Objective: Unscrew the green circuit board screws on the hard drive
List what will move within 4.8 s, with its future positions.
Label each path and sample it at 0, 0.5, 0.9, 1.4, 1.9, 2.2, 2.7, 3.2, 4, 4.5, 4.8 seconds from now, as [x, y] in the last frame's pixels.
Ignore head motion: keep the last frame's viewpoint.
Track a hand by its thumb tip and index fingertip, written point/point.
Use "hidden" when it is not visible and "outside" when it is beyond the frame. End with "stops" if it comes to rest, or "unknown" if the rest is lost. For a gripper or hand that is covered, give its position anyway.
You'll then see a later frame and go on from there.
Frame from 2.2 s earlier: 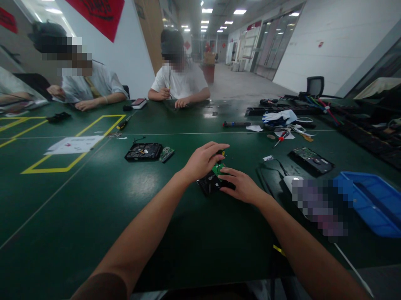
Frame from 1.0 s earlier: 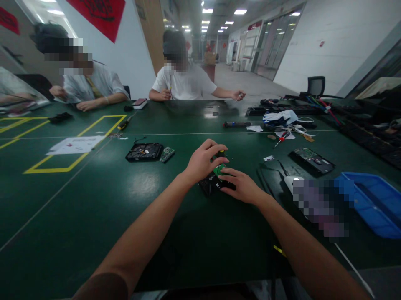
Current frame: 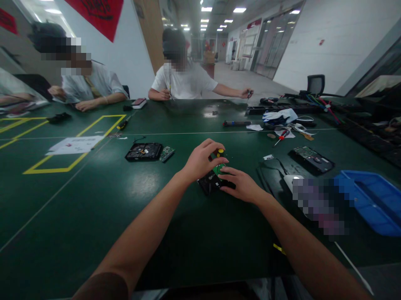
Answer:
left hand: [226, 159]/[225, 150] [221, 154]/[232, 144] [227, 159]/[226, 149] [218, 153]/[233, 148] [222, 155]/[232, 143] [226, 159]/[225, 148] [224, 157]/[230, 144] [223, 155]/[230, 146] [223, 156]/[226, 144] [221, 156]/[232, 145] [224, 156]/[231, 148]

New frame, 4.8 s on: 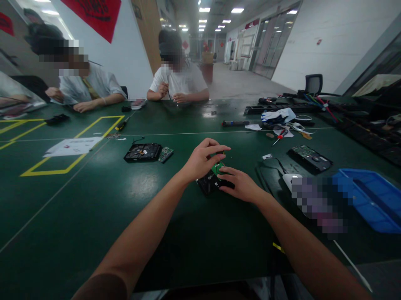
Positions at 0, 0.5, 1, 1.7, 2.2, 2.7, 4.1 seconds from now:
left hand: [223, 156]/[230, 148] [221, 154]/[230, 148] [221, 156]/[230, 144] [223, 157]/[229, 144] [219, 153]/[228, 143] [220, 154]/[230, 140] [225, 157]/[226, 148]

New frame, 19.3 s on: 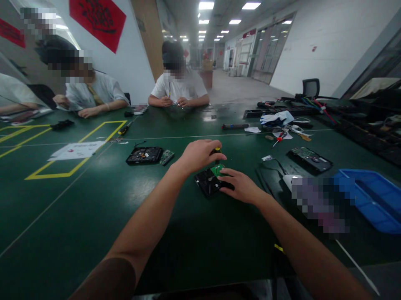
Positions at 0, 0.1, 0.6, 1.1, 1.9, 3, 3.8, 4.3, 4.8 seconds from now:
left hand: [225, 156]/[220, 150] [225, 154]/[223, 151] [219, 152]/[223, 148] [222, 153]/[227, 148] [223, 153]/[226, 146] [224, 155]/[229, 153] [220, 152]/[226, 148] [225, 155]/[227, 152] [221, 153]/[228, 151]

